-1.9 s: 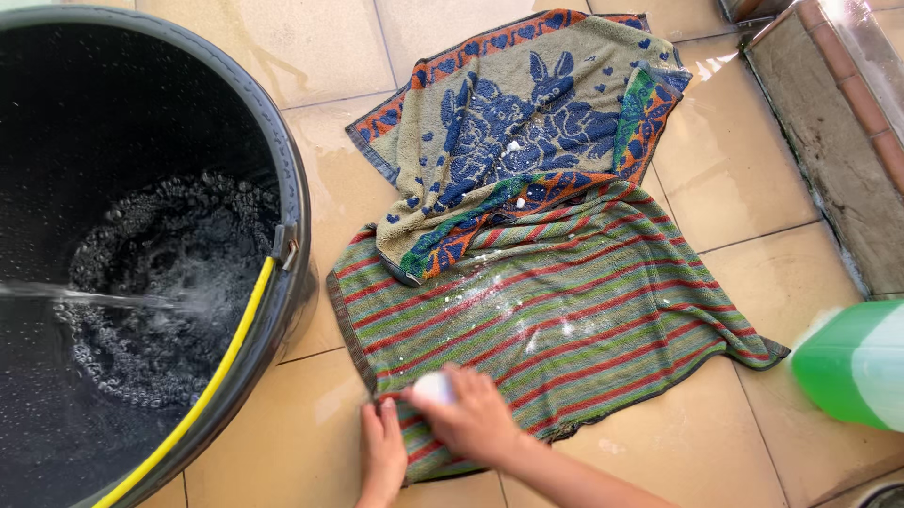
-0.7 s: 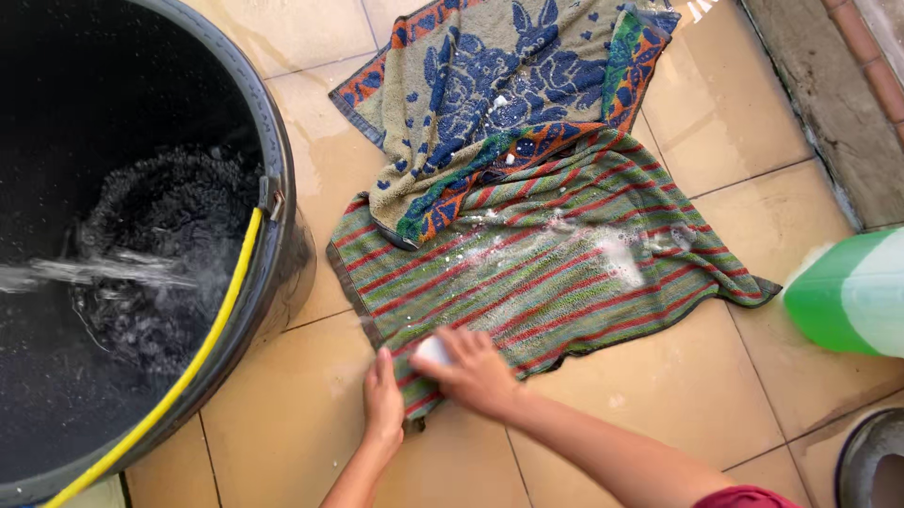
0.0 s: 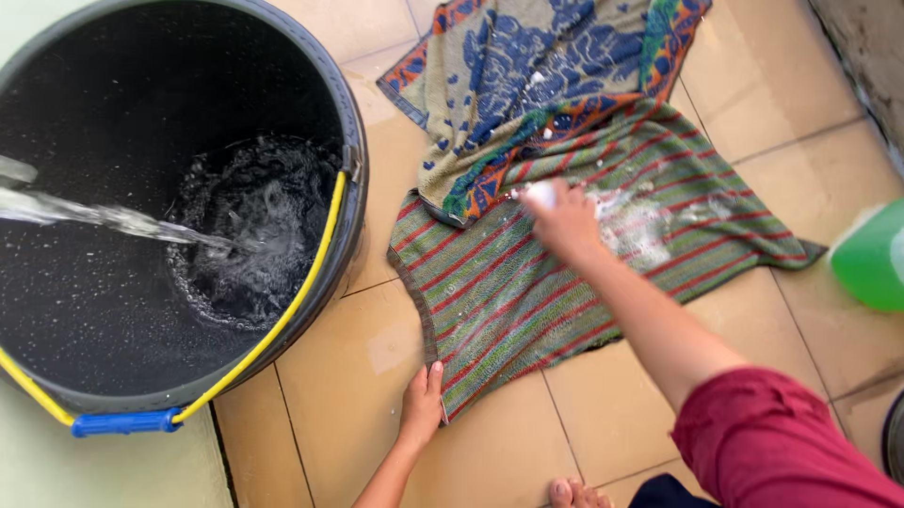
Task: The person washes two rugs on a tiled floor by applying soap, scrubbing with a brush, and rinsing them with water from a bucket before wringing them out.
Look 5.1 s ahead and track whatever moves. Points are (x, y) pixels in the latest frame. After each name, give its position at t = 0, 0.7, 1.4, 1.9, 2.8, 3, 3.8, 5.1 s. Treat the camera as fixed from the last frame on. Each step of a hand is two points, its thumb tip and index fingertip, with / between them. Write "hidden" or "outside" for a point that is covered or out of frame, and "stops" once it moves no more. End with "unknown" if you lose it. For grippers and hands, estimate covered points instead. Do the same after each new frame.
white scrub brush: (541, 196) (462, 256) (465, 202) (470, 198) (487, 196) (413, 349) (429, 284) (666, 230)
green and red striped rug: (579, 254) (577, 253) (600, 277) (606, 289) (606, 287) (601, 276) (592, 288) (532, 276)
left hand: (438, 366)/(440, 379) (431, 376)/(424, 381) (439, 403)/(429, 396) (431, 403)/(420, 398) (424, 388)/(411, 391) (424, 381)/(417, 384) (418, 368)/(408, 383) (377, 371)/(351, 377)
right hand: (541, 222)/(522, 197) (468, 294)/(455, 280) (466, 223)/(443, 205) (461, 224)/(441, 204) (472, 216)/(467, 192) (419, 385)/(397, 379) (430, 313)/(416, 293) (640, 234)/(645, 219)

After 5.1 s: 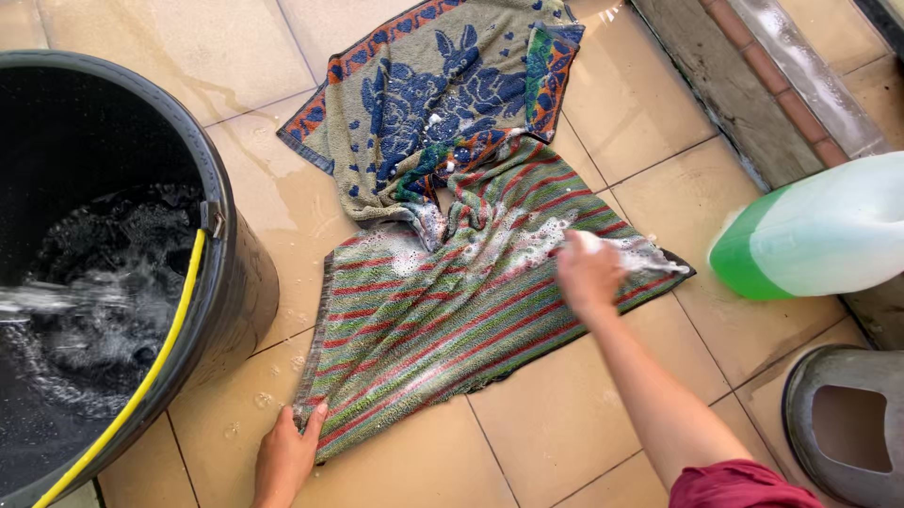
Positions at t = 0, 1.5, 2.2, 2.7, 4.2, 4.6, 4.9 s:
white scrub brush: (586, 244) (540, 242) (579, 252) (646, 283) (435, 317) (452, 238) (539, 174)
green and red striped rug: (473, 296) (438, 363) (497, 331) (504, 306) (533, 280) (525, 293) (507, 310)
left hand: (322, 409)/(296, 418) (387, 481)/(379, 467) (472, 223)/(471, 222) (503, 214)/(504, 202) (406, 372)/(385, 371) (417, 374)/(382, 343) (408, 364)/(388, 355)
right hand: (563, 249)/(567, 235) (523, 256)/(524, 232) (577, 225)/(569, 231) (656, 257)/(618, 250) (454, 306)/(431, 289) (451, 263)/(431, 240) (512, 194)/(499, 171)

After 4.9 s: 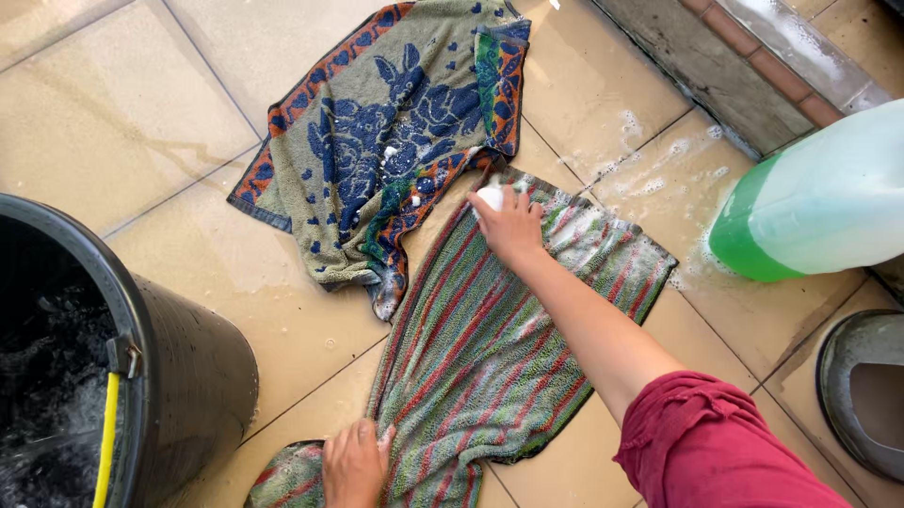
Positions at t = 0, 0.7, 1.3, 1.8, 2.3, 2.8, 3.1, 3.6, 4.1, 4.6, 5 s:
white scrub brush: (492, 199) (364, 419) (410, 274) (500, 258) (523, 279) (572, 276) (489, 410) (468, 431) (437, 435) (397, 431) (503, 214)
green and red striped rug: (487, 346) (490, 348) (480, 372) (469, 376) (462, 377) (454, 358) (457, 356) (457, 362) (464, 366) (475, 356) (465, 369)
left hand: (389, 429)/(366, 423) (357, 497)/(339, 476) (371, 492)/(359, 458) (370, 481)/(353, 455) (447, 477)/(432, 451) (456, 495)/(447, 463) (449, 505)/(444, 459) (461, 495)/(447, 458) outside/(453, 464) outside/(457, 489) (389, 450)/(355, 434)
right hand: (467, 225)/(448, 203) (378, 422)/(357, 430) (420, 296)/(389, 290) (502, 281)/(483, 267) (519, 303)/(501, 290) (562, 297)/(551, 281) (501, 420)/(477, 419) (478, 449)/(450, 457) (447, 419)/(425, 419) (417, 422)/(382, 429) (496, 199)/(518, 173)

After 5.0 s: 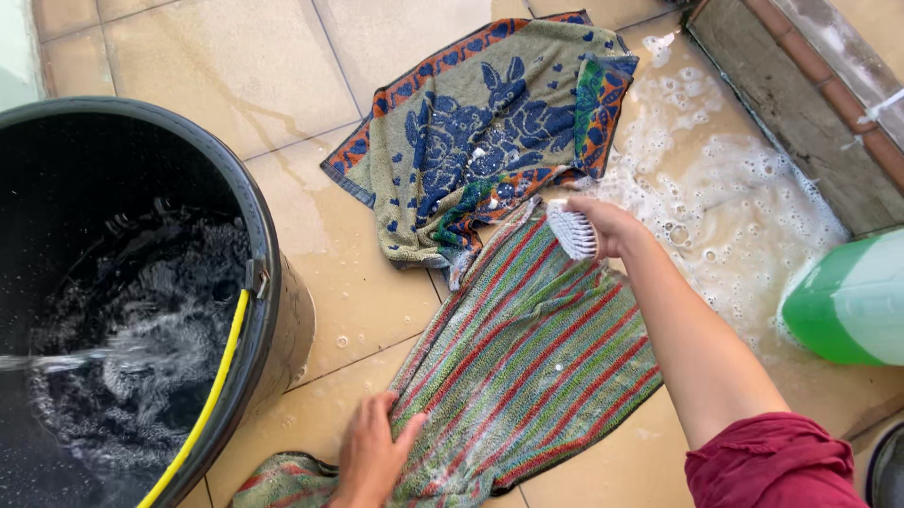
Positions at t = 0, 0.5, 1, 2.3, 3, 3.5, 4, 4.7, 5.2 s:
white scrub brush: (572, 229) (659, 197) (613, 260) (441, 360) (648, 257) (659, 269) (643, 249) (527, 274) (491, 309)
green and red striped rug: (508, 367) (494, 366) (531, 257) (536, 255) (501, 285) (490, 283) (498, 285) (496, 313) (494, 314)
left hand: (423, 424)/(393, 403) (400, 297)/(382, 304) (396, 400)/(390, 362) (442, 420)/(429, 427) (335, 399)/(325, 407) (452, 385)/(453, 364) (424, 410)/(430, 387) (465, 450)/(440, 406) (465, 425)/(455, 390)
right hand: (570, 213)/(594, 193) (671, 172)/(665, 163) (597, 276)/(593, 248) (446, 380)/(418, 367) (628, 273)/(630, 248) (647, 291)/(645, 259) (634, 270)/(630, 238) (521, 299)/(506, 276) (499, 344)/(475, 321)

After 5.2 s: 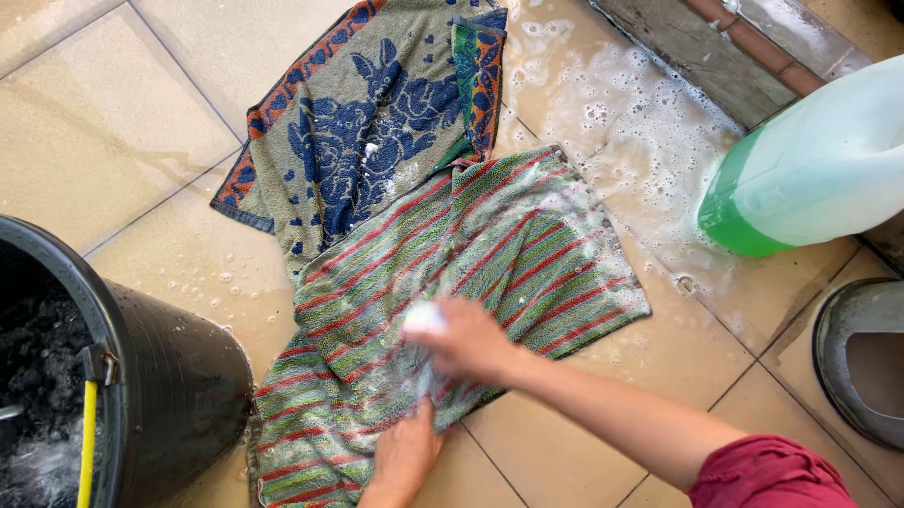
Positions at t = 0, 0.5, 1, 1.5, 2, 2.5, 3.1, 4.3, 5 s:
white scrub brush: (424, 320) (414, 391) (383, 404) (385, 318) (417, 363) (473, 254) (502, 252) (455, 290) (368, 251)
green and red striped rug: (438, 317) (443, 352) (440, 361) (430, 372) (441, 360) (447, 366) (435, 359) (494, 278) (519, 270)
beige rug with blue rabbit pattern: (367, 134) (367, 134) (367, 134) (367, 134) (367, 134) (374, 158) (331, 147) stops
left hand: (434, 439)/(416, 407) (436, 490)/(417, 482) (434, 503)/(409, 500) (405, 363)/(375, 336) (391, 363)/(374, 353) (337, 280)/(289, 287) (338, 287)/(318, 300) (341, 245)/(308, 215) (388, 474)/(378, 487)
right hand: (441, 353)/(409, 338) (439, 375)/(405, 359) (408, 403)/(370, 389) (399, 326)/(379, 301) (434, 350)/(408, 338) (481, 279)/(474, 214) (500, 267)/(510, 226) (462, 315)/(437, 265) (378, 273)/(352, 261)

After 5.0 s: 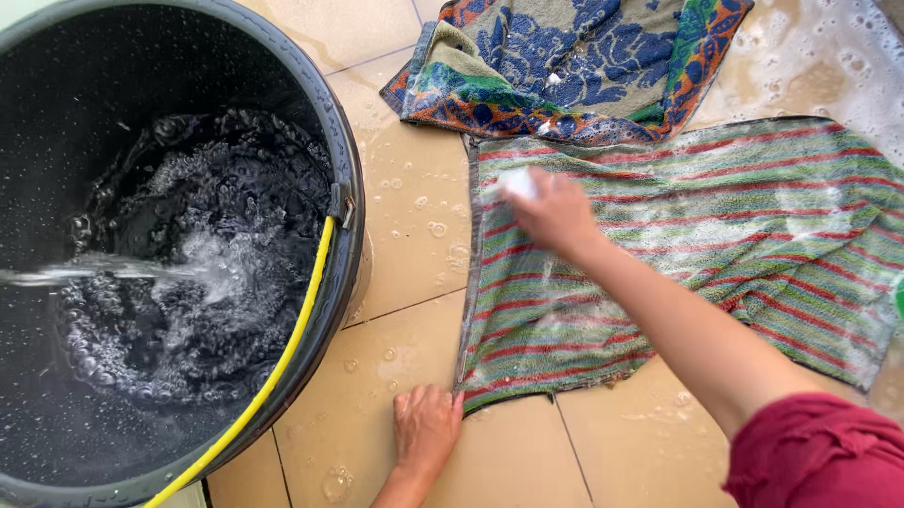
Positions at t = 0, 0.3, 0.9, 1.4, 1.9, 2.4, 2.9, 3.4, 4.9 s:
white scrub brush: (517, 185) (457, 357) (481, 198) (492, 177) (418, 301) (435, 238) (592, 189) (657, 220) (707, 197)
green and red striped rug: (664, 254) (670, 244) (651, 282) (649, 305) (652, 291) (645, 299) (618, 293) (610, 286) (601, 298)
left hand: (465, 402)/(451, 409) (454, 403)/(439, 410) (430, 431)/(416, 438) (406, 438)/(382, 429) (447, 354)/(433, 351) (439, 377)/(425, 385) (432, 363)/(416, 374) (439, 348)/(421, 357) (471, 335)/(451, 320)
right hand: (518, 211)/(499, 190) (467, 344)/(442, 330) (479, 226)/(461, 207) (480, 204)/(465, 176) (436, 328)/(398, 316) (446, 265)/(417, 246) (591, 217)/(568, 185) (644, 246)/(642, 206) (673, 223)/(676, 183)

